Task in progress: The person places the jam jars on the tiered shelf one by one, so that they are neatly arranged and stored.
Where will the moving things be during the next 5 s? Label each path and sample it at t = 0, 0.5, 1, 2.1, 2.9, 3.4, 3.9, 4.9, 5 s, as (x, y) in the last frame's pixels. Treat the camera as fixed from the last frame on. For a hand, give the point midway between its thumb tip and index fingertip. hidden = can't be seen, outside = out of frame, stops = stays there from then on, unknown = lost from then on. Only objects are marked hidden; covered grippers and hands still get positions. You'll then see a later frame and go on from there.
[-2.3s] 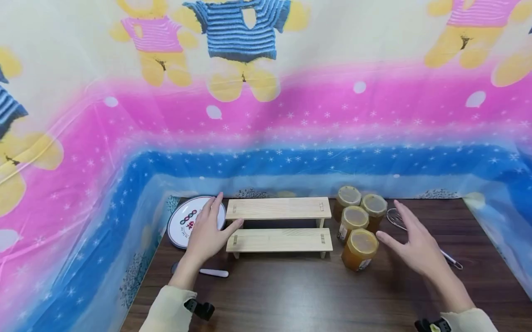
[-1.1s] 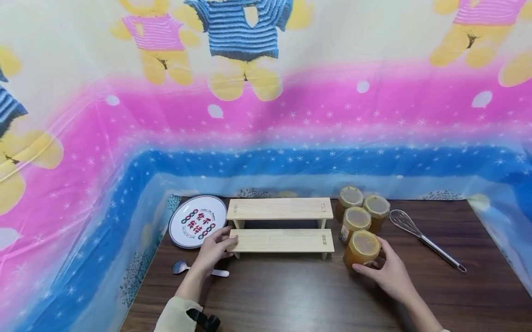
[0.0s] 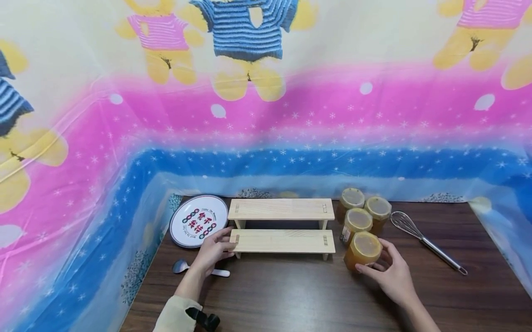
orange jam jar with white label: (362, 252) (366, 252) (368, 243) (337, 218) (291, 197) (270, 194) (263, 194) (257, 194) (257, 195)
right hand: (355, 246) (359, 244) (360, 238) (331, 212) (287, 193) (265, 191) (258, 189) stops

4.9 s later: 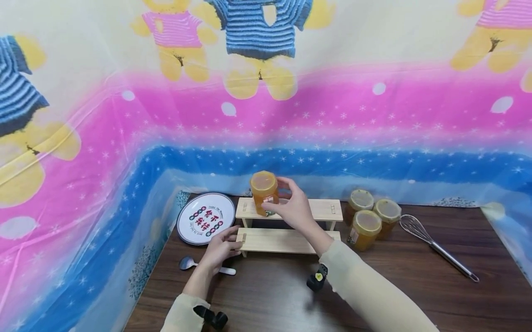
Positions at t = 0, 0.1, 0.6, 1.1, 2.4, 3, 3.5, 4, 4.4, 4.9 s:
right hand: (264, 189) (268, 189) (287, 192) (316, 199) (364, 219) (356, 227) stops

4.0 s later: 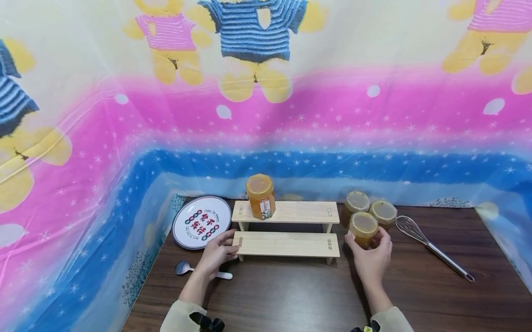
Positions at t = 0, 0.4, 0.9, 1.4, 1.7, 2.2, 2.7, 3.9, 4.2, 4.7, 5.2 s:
yellow jam jar with white label: (362, 231) (362, 232) (363, 234) (365, 229) (363, 224) (358, 212) (346, 201) (313, 198) stops
right hand: (352, 227) (352, 228) (354, 231) (357, 225) (354, 220) (351, 207) (338, 198) (307, 193) (306, 194) (306, 194) (312, 193)

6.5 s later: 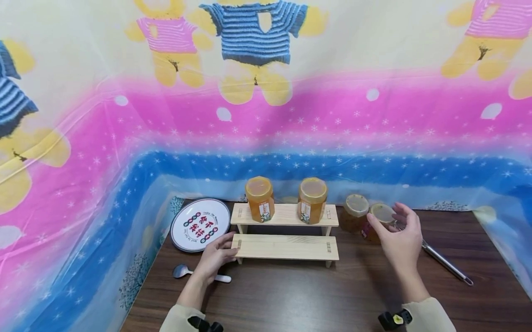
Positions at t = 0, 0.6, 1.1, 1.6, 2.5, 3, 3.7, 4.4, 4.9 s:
amber jam jar with purple label: (378, 221) (378, 221) (379, 222) (380, 221) (379, 222) (380, 224) (374, 232) (348, 236) (318, 239)
right hand: (372, 207) (374, 216) (371, 216) (369, 219) (370, 219) (372, 220) (366, 229) (339, 232) (311, 234)

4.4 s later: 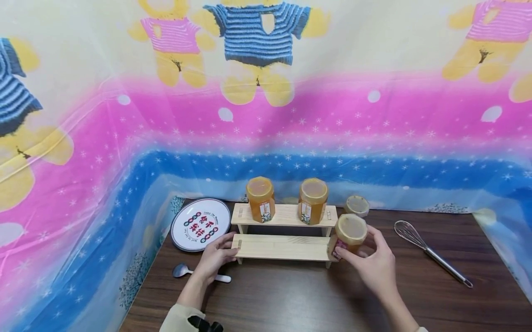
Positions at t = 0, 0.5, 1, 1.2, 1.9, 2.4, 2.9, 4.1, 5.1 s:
amber jam jar with purple label: (348, 236) (319, 239) (292, 237) (284, 236) (266, 236) (261, 236) stops
right hand: (339, 233) (311, 234) (286, 233) (278, 232) (261, 232) (256, 232) (254, 232) (280, 238) (346, 228)

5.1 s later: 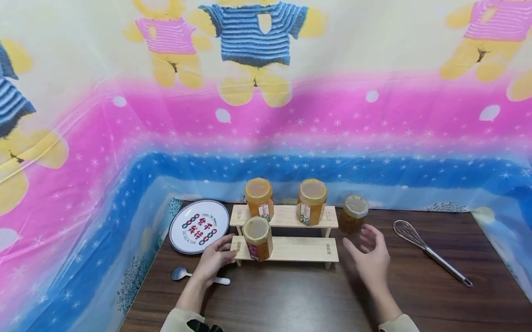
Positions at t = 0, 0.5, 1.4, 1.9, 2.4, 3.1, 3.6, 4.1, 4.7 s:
dark amber jam jar: (353, 214) (353, 214) (354, 213) (354, 213) (357, 218) (360, 228) (354, 236) (337, 240) (317, 241)
right hand: (346, 229) (351, 220) (345, 213) (345, 214) (347, 217) (350, 225) (345, 232) (329, 236) (310, 236)

